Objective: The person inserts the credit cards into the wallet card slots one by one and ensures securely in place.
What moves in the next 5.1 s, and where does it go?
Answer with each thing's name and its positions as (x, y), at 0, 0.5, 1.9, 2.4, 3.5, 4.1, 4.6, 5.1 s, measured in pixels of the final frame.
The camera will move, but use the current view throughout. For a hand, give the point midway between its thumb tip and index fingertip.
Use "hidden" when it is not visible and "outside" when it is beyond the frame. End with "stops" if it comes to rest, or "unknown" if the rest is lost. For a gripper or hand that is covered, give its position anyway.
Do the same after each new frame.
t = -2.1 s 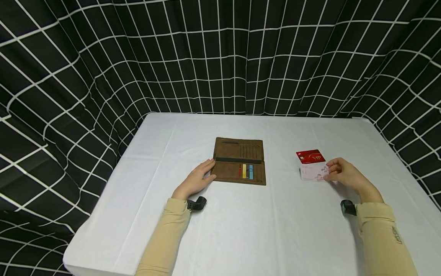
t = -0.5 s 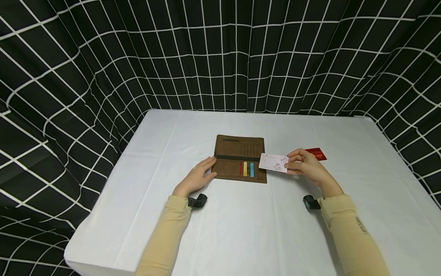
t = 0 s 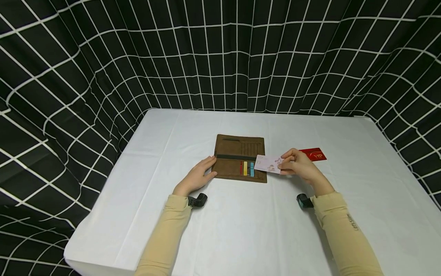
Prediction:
pale pink card: (269, 164) (269, 167) (267, 171) (267, 171) (262, 168) (261, 169) stops
right hand: (285, 163) (285, 166) (282, 169) (280, 168) (273, 167) (270, 168) (268, 168) (266, 169)

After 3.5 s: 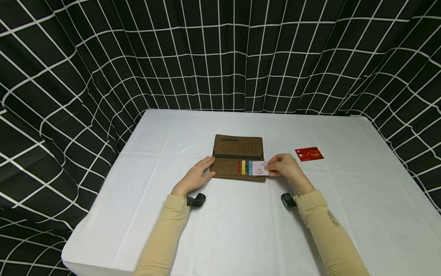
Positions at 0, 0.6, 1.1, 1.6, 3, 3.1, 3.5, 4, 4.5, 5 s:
right hand: (271, 166) (268, 167) (266, 167) (264, 168) (259, 168) (259, 168) (259, 168) (263, 165) (284, 152) (307, 145)

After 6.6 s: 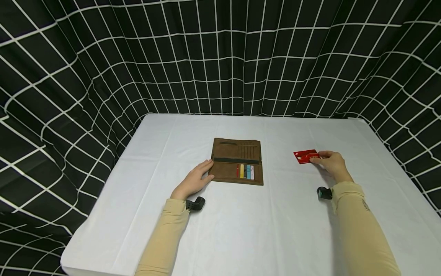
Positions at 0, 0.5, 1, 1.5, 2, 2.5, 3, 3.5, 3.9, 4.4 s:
red VIP card: (307, 156) (307, 157) (308, 155) (301, 154) (286, 158) (270, 165) (268, 167) (269, 170) stops
right hand: (320, 156) (321, 159) (323, 155) (318, 151) (302, 158) (286, 166) (283, 169) (282, 174) (282, 174) (279, 179)

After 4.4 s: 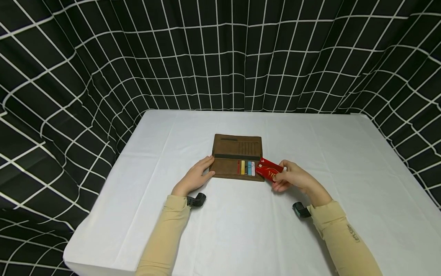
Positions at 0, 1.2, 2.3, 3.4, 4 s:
red VIP card: (269, 170) (267, 171) (262, 167) stops
right hand: (280, 175) (276, 170) (273, 170) stops

